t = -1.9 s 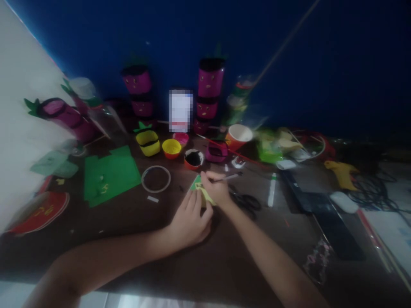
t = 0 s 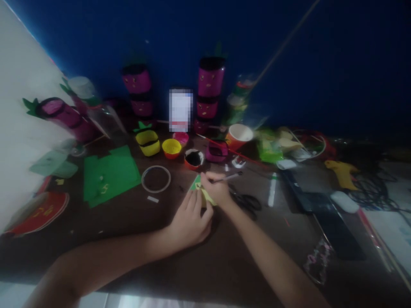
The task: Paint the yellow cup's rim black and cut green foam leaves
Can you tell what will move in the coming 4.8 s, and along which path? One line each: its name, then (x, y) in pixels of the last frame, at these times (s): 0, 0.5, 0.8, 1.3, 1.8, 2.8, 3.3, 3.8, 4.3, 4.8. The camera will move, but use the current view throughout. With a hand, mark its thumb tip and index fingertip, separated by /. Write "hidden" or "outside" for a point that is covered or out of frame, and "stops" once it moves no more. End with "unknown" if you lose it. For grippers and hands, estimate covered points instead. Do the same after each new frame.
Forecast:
slim pen: (223, 179) (224, 179) (223, 179) (232, 182) (226, 178) stops
right hand: (202, 173)/(211, 186) (203, 173)/(211, 186) (202, 173)/(211, 186) (212, 167)/(209, 177) (204, 173)/(211, 186) stops

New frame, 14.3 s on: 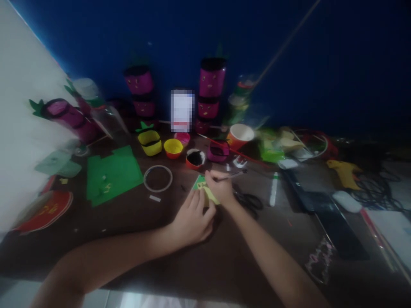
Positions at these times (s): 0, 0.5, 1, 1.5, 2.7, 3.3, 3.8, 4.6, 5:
slim pen: (227, 177) (227, 177) (227, 177) (227, 177) (228, 178) (227, 177) (237, 182) (250, 174) (254, 175)
left hand: (211, 220)/(212, 202) (211, 220)/(212, 202) (211, 220)/(211, 202) (211, 220)/(212, 202) (211, 220)/(212, 202) (211, 220)/(212, 201) (211, 220)/(212, 202) (213, 218)/(206, 202) (201, 200)/(203, 198)
right hand: (207, 172)/(214, 185) (207, 172)/(214, 185) (206, 172)/(214, 185) (207, 172)/(214, 185) (207, 170)/(214, 184) (207, 171)/(214, 184) (213, 167)/(211, 177) (264, 184)/(246, 176) (261, 198)/(257, 197)

